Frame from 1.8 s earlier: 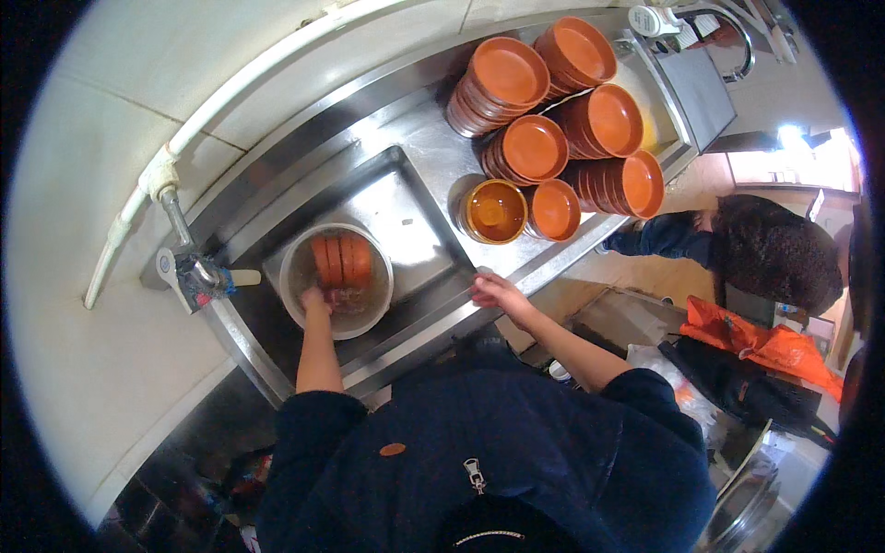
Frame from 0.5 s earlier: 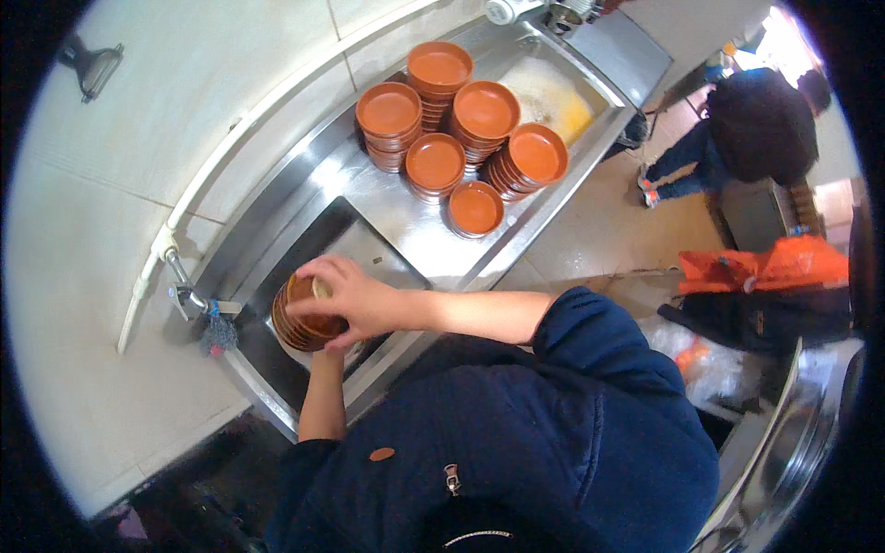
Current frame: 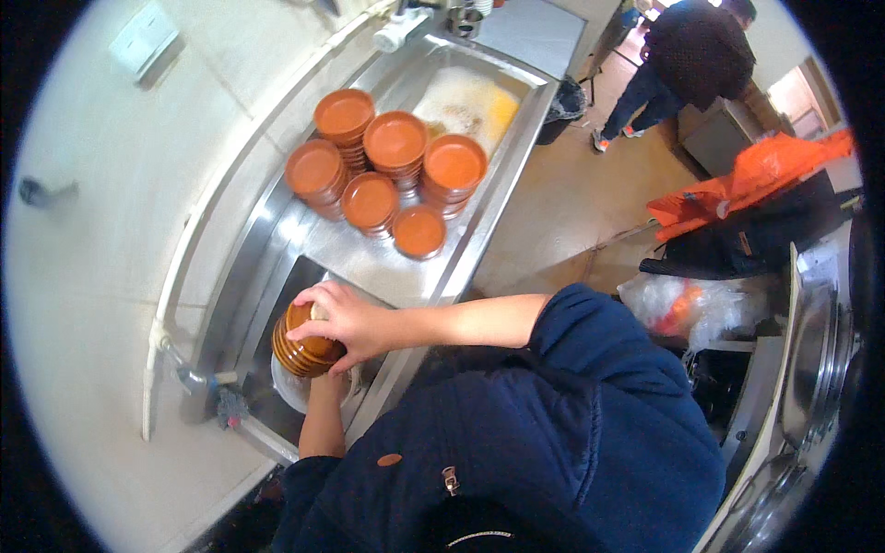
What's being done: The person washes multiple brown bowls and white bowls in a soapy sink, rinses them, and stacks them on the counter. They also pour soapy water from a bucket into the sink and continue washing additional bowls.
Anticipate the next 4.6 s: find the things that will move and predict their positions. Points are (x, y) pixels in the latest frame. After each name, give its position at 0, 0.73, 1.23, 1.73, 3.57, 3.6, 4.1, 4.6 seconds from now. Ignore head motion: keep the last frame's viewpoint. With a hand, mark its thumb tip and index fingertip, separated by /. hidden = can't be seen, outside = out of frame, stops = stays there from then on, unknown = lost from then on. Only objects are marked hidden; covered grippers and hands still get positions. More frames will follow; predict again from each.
stack of glazed brown bowls: (307, 340) (470, 47) (549, 52) (661, 69) (731, 81) stops
left hand: (300, 320)/(309, 297) (439, 37)/(441, 36) (541, 45)/(537, 44) (586, 50)/(583, 48) (729, 80)/(728, 81) (729, 81)/(728, 82) (732, 79)/(728, 85) (725, 102)/(720, 104)
right hand: (338, 372)/(295, 337) (508, 72)/(503, 19) (562, 44)/(552, 48) (666, 73)/(661, 67) (729, 116)/(724, 116) (726, 113)/(721, 115) (711, 96)/(706, 98) (667, 79)/(664, 80)

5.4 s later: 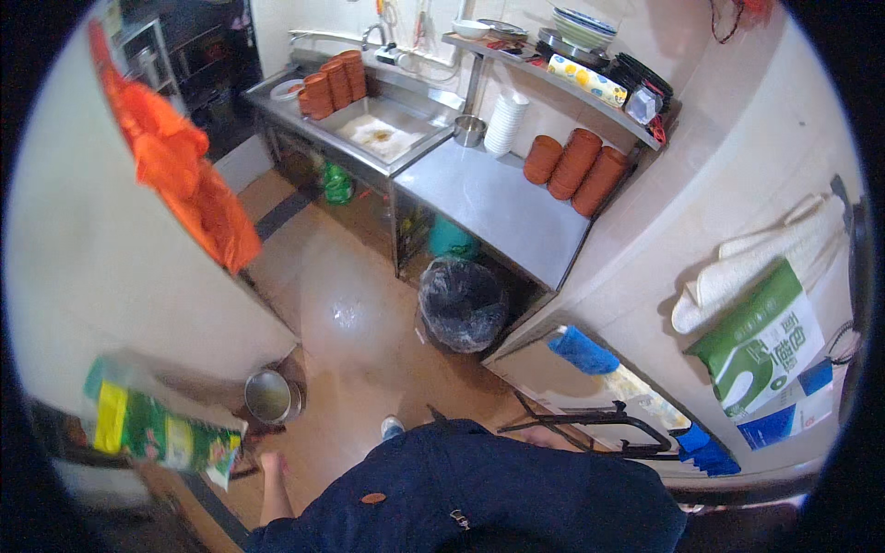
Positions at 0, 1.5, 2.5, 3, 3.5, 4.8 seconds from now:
left hand: (278, 452)/(280, 453) (312, 219)/(310, 223) (270, 243)/(271, 247) (241, 224)/(242, 225) (217, 201)/(217, 205) (301, 106)/(299, 109)
right hand: (519, 433)/(521, 439) (407, 317)/(402, 334) (417, 269)/(421, 279) (316, 134)/(323, 141) (280, 105)/(281, 108) (280, 118)/(283, 120)

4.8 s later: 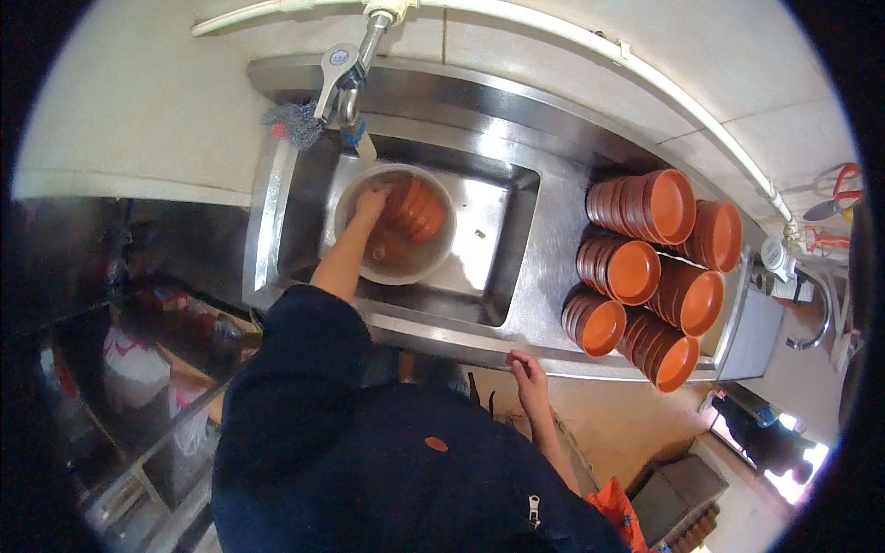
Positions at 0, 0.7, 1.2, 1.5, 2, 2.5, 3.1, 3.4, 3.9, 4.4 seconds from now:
terracotta bowl: hidden hidden (404, 240) (454, 244) (541, 256) (541, 257) hidden hidden hidden hidden
terracotta bowl: hidden hidden hidden hidden hidden (436, 222) (549, 260) (549, 260) (549, 260) hidden
terracotta bowl: hidden hidden hidden hidden hidden hidden hidden hidden (403, 216) (548, 258)
left hand: (388, 191)/(381, 194) (382, 209)/(384, 200) (412, 222)/(422, 229) (395, 195)/(400, 201) (389, 200)/(385, 190) (428, 221)/(438, 230) (487, 237)/(489, 223) (404, 215)/(410, 201) (390, 215)/(389, 223) (523, 243)/(528, 232)
right hand: (513, 364)/(510, 355) (430, 290)/(428, 279) (398, 267)/(404, 226) (454, 266)/(470, 253) (519, 286)/(523, 277) (540, 297)/(559, 285) (555, 297)/(555, 285) (532, 308)/(552, 294) (528, 305)/(552, 292) (523, 302)/(549, 289)

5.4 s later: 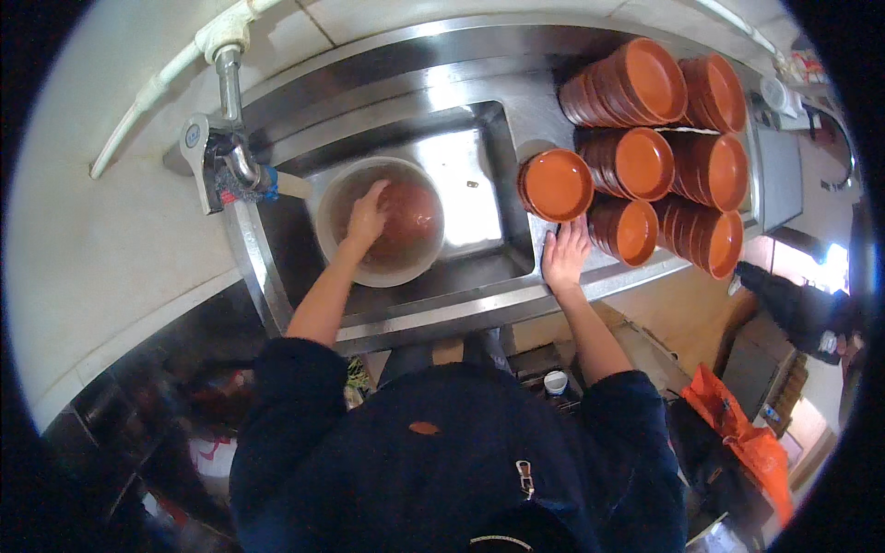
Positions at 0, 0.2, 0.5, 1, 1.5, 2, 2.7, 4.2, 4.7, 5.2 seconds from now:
terracotta bowl: (404, 214) (392, 224) (509, 194) (566, 184) (566, 184) (566, 184) (566, 184) hidden hidden hidden
terracotta bowl: hidden hidden hidden hidden hidden hidden (513, 186) (552, 181) hidden hidden
terracotta bowl: hidden hidden hidden hidden hidden hidden hidden (402, 231) (583, 186) (583, 182)
left hand: (387, 204)/(388, 186) (375, 231)/(380, 224) (476, 192)/(484, 178) (406, 209)/(400, 193) (395, 198)/(383, 186) (413, 201)/(411, 192) (500, 184)/(506, 173) (390, 237)/(399, 248) (562, 160)/(552, 144) (385, 209)/(369, 201)

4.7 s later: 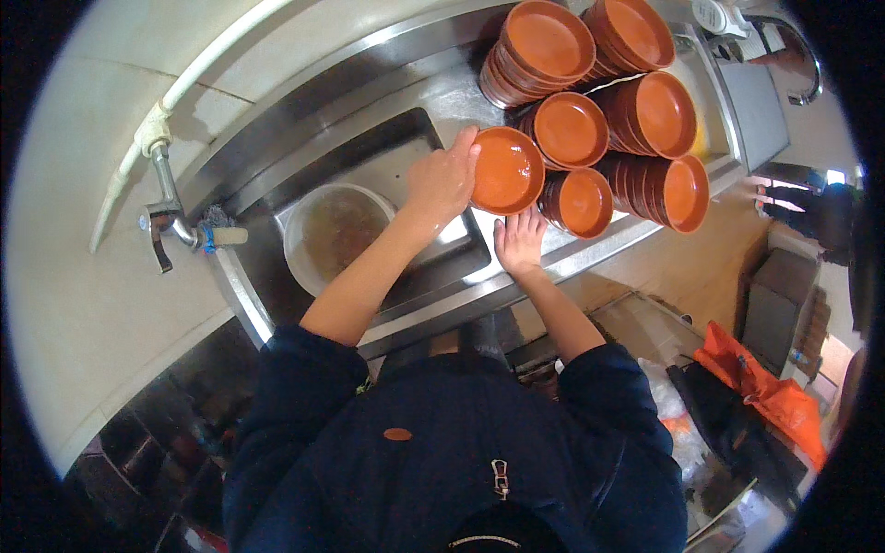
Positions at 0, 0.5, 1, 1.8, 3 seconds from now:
terracotta bowl: hidden hidden hidden (369, 238) (442, 208)
left hand: (479, 150)/(470, 136) (349, 230)/(334, 225) (370, 217)/(361, 212) (356, 246)/(350, 229) (324, 247)/(326, 242)
right hand: (499, 225)/(514, 201) (507, 225)/(523, 208) (511, 225)/(525, 208) (500, 224)/(515, 198) (457, 270)/(458, 258)

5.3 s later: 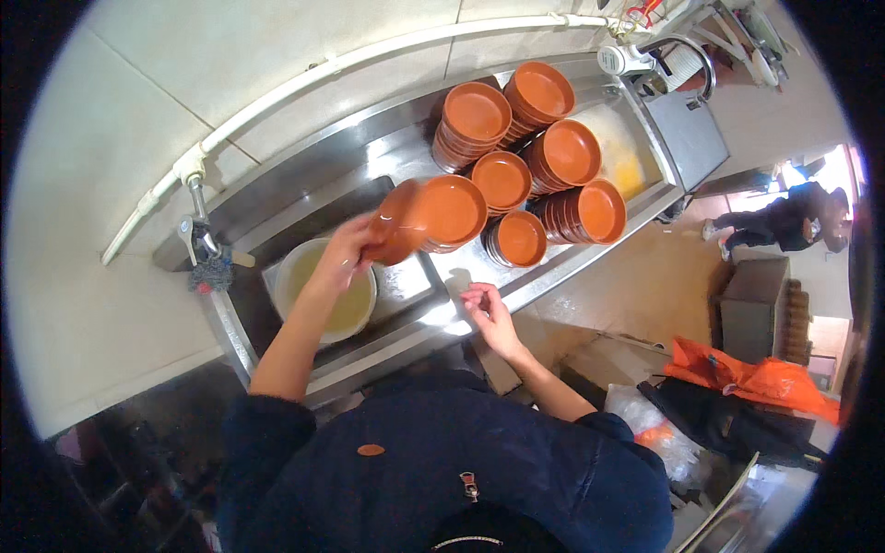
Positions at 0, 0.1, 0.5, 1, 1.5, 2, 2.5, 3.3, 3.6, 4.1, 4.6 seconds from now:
terracotta bowl: (397, 223) (409, 216) (442, 207) (428, 218) (515, 310) (702, 279) (724, 198) (705, 144) (719, 144) (674, 132) (694, 69)
stack of terracotta bowls: (451, 221) (451, 221) (451, 221) (435, 223) (533, 316) (721, 288) (740, 202) (720, 145) (729, 145) (726, 145) (734, 141)
left hand: (371, 238)/(385, 233) (389, 220)/(397, 208) (413, 198)/(399, 185) (390, 205)/(414, 212) (476, 281)/(487, 287) (689, 255)/(681, 268) (713, 179)/(712, 189) (691, 133)/(689, 137) (717, 140)/(706, 136) (665, 139)/(671, 138) (687, 67)/(681, 60)
right hand: (469, 307)/(471, 290) (470, 300)/(471, 284) (489, 233)/(468, 235) (470, 213)/(443, 210) (559, 314)/(520, 299) (715, 297)/(693, 280) (734, 211)/(718, 198) (714, 143)/(699, 139) (716, 144)/(704, 142) stops

